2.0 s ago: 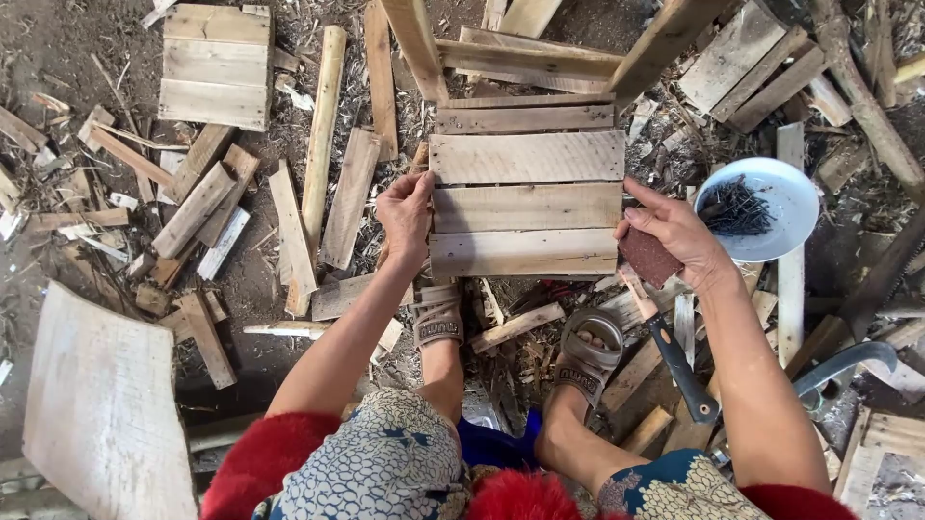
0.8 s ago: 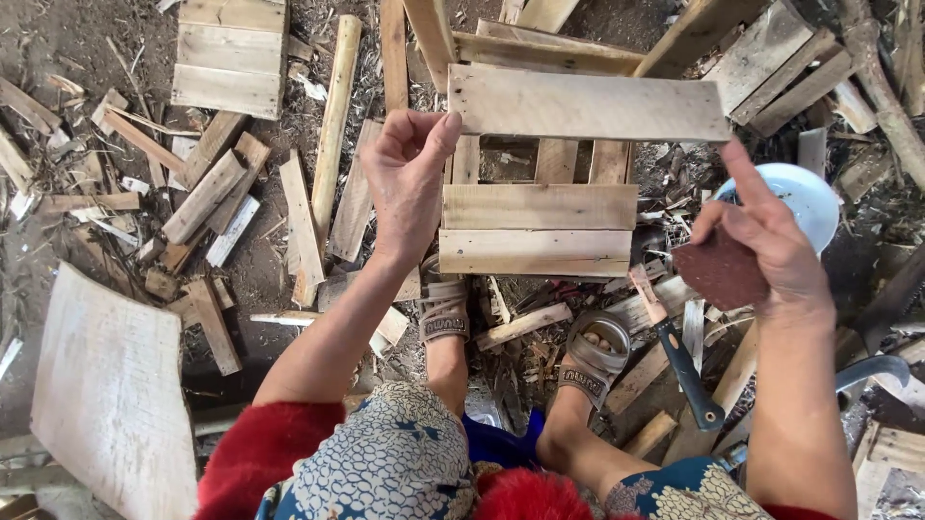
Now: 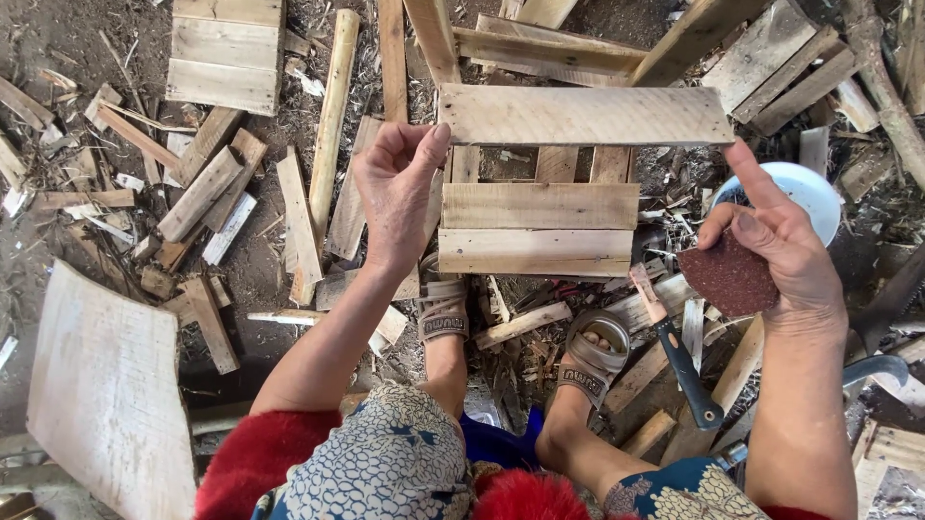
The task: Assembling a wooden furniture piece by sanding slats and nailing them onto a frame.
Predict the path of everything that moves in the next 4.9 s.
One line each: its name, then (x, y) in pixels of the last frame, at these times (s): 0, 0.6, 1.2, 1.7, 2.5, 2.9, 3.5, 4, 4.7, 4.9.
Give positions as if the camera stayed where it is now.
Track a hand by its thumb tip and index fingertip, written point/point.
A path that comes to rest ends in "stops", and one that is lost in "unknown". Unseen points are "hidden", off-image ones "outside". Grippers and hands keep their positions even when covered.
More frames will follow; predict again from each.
wide pale wooden slat: (584, 116) (556, 133) (550, 133) (544, 157) stops
reddish-brown sandpaper piece: (727, 277) (689, 269) (676, 263) (664, 269) (662, 271) (663, 269) (662, 270) (666, 271) (674, 305) (670, 313)
left hand: (442, 133)/(436, 142) (439, 145)/(435, 150) (439, 146)/(439, 154) (449, 171)/(447, 176) (444, 176)/(443, 180) (447, 169)/(441, 182) (443, 173)/(442, 181) (561, 199)/(554, 138) (551, 191)/(555, 142) (552, 190)/(555, 142)
right hand: (736, 220)/(731, 148) (680, 222)/(675, 165) (664, 218)/(664, 165) (644, 227)/(646, 182) (641, 228)/(644, 185) (644, 227)/(645, 177) (643, 228)/(643, 181) (644, 227)/(642, 181) (647, 265)/(633, 258) (637, 275)/(630, 271)

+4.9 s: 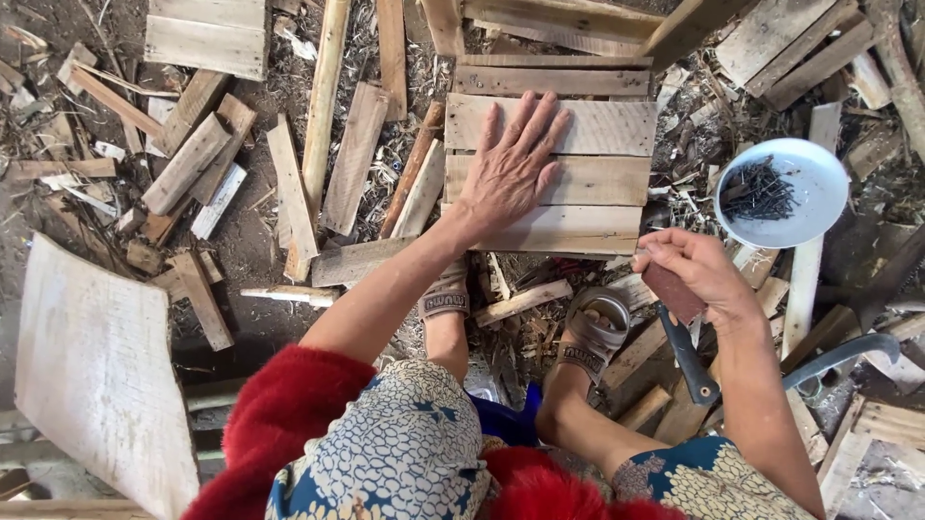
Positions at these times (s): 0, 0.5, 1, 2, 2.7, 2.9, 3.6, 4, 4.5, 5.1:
wide pale wooden slat: (551, 126) (551, 126) (551, 126) (551, 126) (551, 126) (551, 126) (558, 88) (564, 85) (536, 86) (542, 114)
reddish-brown sandpaper piece: (675, 290) (699, 264) (656, 219) hidden (650, 282) stops
wooden chair frame with slatted seat: (548, 159) (548, 159) (548, 159) (548, 159) (548, 159) (548, 159) (553, 123) (559, 119) (530, 122) (537, 147)
left hand: (562, 162)/(567, 111) (560, 163)/(567, 111) (554, 169)/(569, 115) (555, 167)/(569, 115) (405, 115)/(397, 85) (411, 189)/(426, 183) (435, 214)/(445, 191) (437, 214)/(443, 190) (430, 207)/(437, 184) (434, 220)/(441, 202)
right hand: (646, 252)/(638, 247) (699, 210)/(693, 204) (635, 165)/(655, 128) (632, 260)/(660, 227) (676, 206)/(684, 183) (642, 203)/(663, 184) (665, 167)/(675, 153) (673, 164)/(688, 153) (611, 162)/(655, 159) (618, 188)/(627, 168)

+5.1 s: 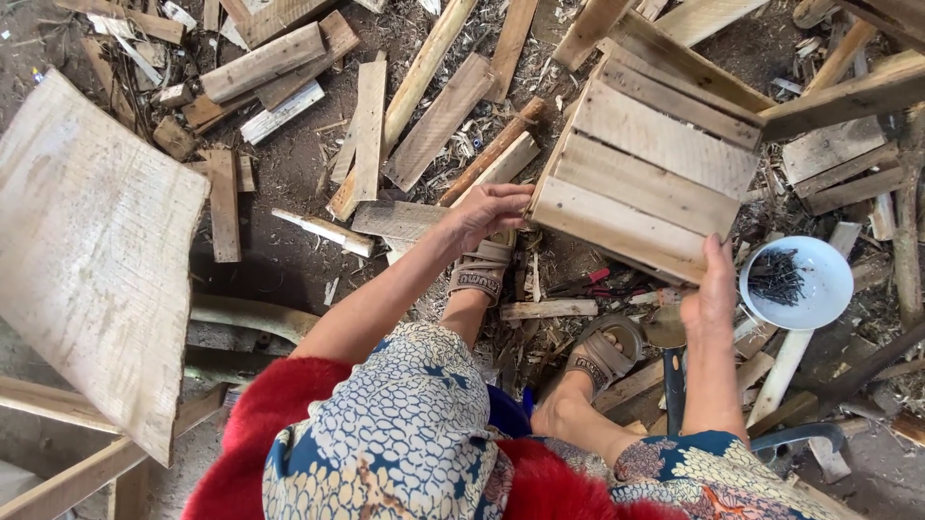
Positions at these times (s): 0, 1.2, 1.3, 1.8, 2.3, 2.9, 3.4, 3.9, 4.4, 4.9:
wide pale wooden slat: (665, 140) (684, 153) (690, 154) (670, 152) stops
left hand: (528, 201)/(533, 188) (614, 175)/(612, 120) (629, 184)/(622, 131) (592, 152)/(588, 126) (575, 134)/(573, 125) (580, 131)/(578, 129) (586, 130)/(587, 120) (586, 130)/(586, 124) (581, 127)/(583, 111) (576, 129)/(594, 81)
right hand: (713, 228)/(716, 214) (726, 209)/(739, 202) (729, 203)/(732, 190) (728, 206)/(732, 192) (747, 205)/(752, 245) (739, 205)/(734, 222) (733, 215)/(731, 214) (741, 206)/(754, 194) stops

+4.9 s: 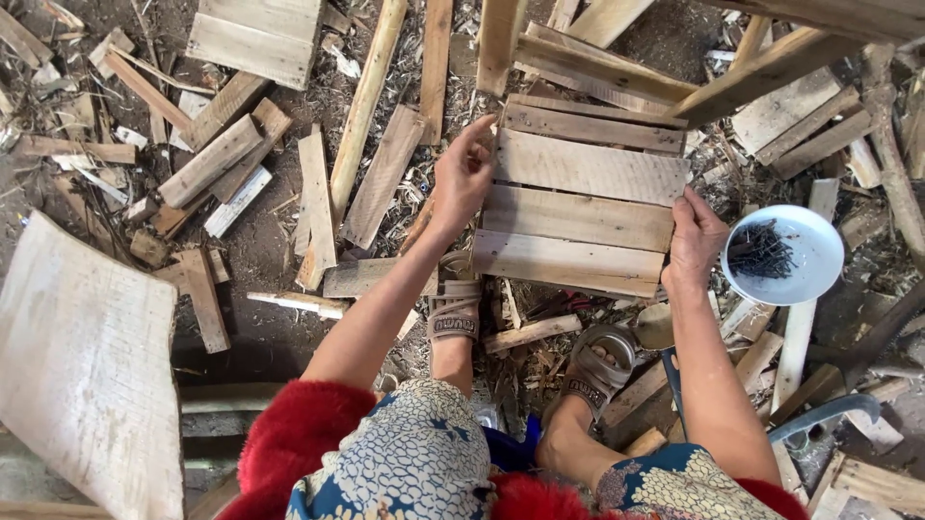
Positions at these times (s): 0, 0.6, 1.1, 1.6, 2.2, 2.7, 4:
small bunch of dark nails: hidden hidden hidden hidden (781, 267) (708, 251) (612, 271)
left hand: (490, 166)/(492, 118) (502, 170)/(518, 141) (495, 162)/(519, 132) (487, 163)/(512, 134) (493, 162)/(513, 137) (592, 186)/(638, 199) (597, 191)/(689, 212)
right hand: (676, 199)/(685, 185) (706, 216)/(719, 196) (772, 279)/(784, 272) (771, 290)/(779, 262) (777, 292)/(774, 286) (708, 250)/(711, 234) (623, 253)/(621, 244)

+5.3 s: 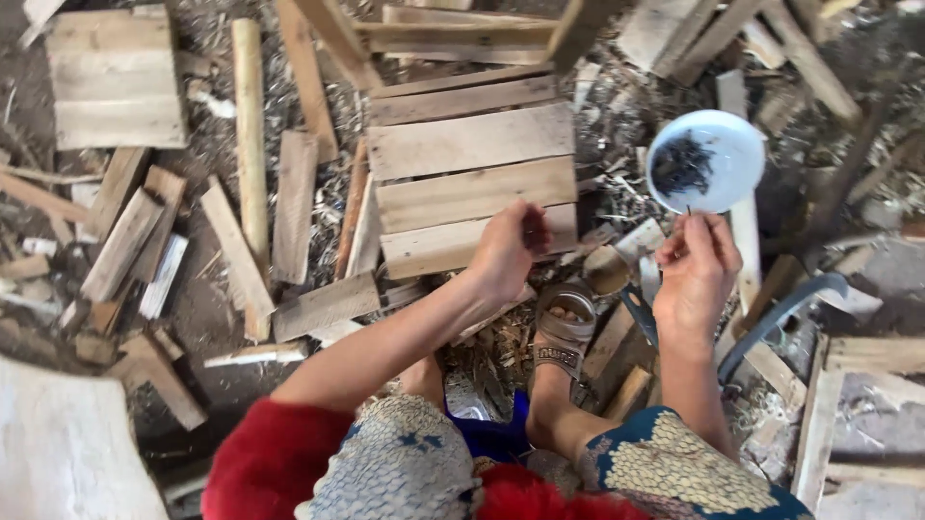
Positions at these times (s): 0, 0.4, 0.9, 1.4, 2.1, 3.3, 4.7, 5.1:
small bunch of dark nails: (532, 228) (687, 155) hidden hidden hidden hidden hidden hidden
single dark nail: (688, 212) (741, 283) (609, 252) (376, 214) (365, 165) (365, 160) (368, 162) (377, 165)
left hand: (529, 206)/(543, 214) (698, 151)/(682, 158) (609, 256)/(607, 244) (385, 218)/(381, 211) (369, 164)/(364, 160) (370, 161)/(365, 158) (370, 159)/(369, 160) (375, 161)/(376, 162)
right hand: (690, 216)/(686, 225) (739, 284)/(732, 288) (610, 250)/(609, 255) (464, 193)/(455, 172) (422, 199)/(409, 160) (422, 200)/(410, 161) (427, 198)/(412, 160) (512, 198)/(498, 153)

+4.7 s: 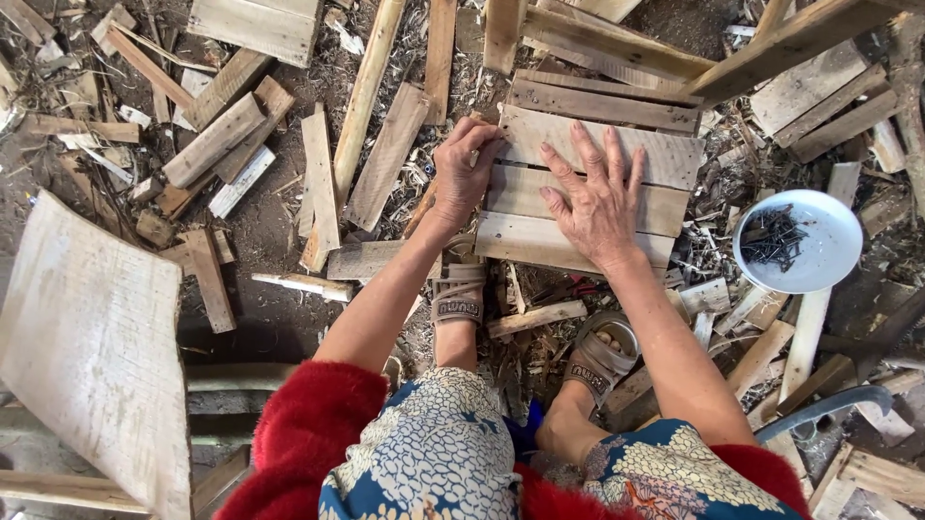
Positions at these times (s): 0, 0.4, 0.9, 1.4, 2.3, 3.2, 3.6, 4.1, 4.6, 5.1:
claw hammer with black grip: (686, 364) (686, 364) (686, 364) (686, 367) (716, 333) (573, 183) (573, 189) (558, 177) (565, 182) (570, 185)
right hand: (543, 189)/(544, 149) (631, 216)/(641, 169) (784, 415)/(791, 412) (672, 380)/(692, 361) (697, 327)/(691, 333) (574, 185)/(569, 170) (574, 196)/(570, 195) (562, 186)/(560, 178) (569, 189)/(565, 187) (568, 185)/(564, 167)

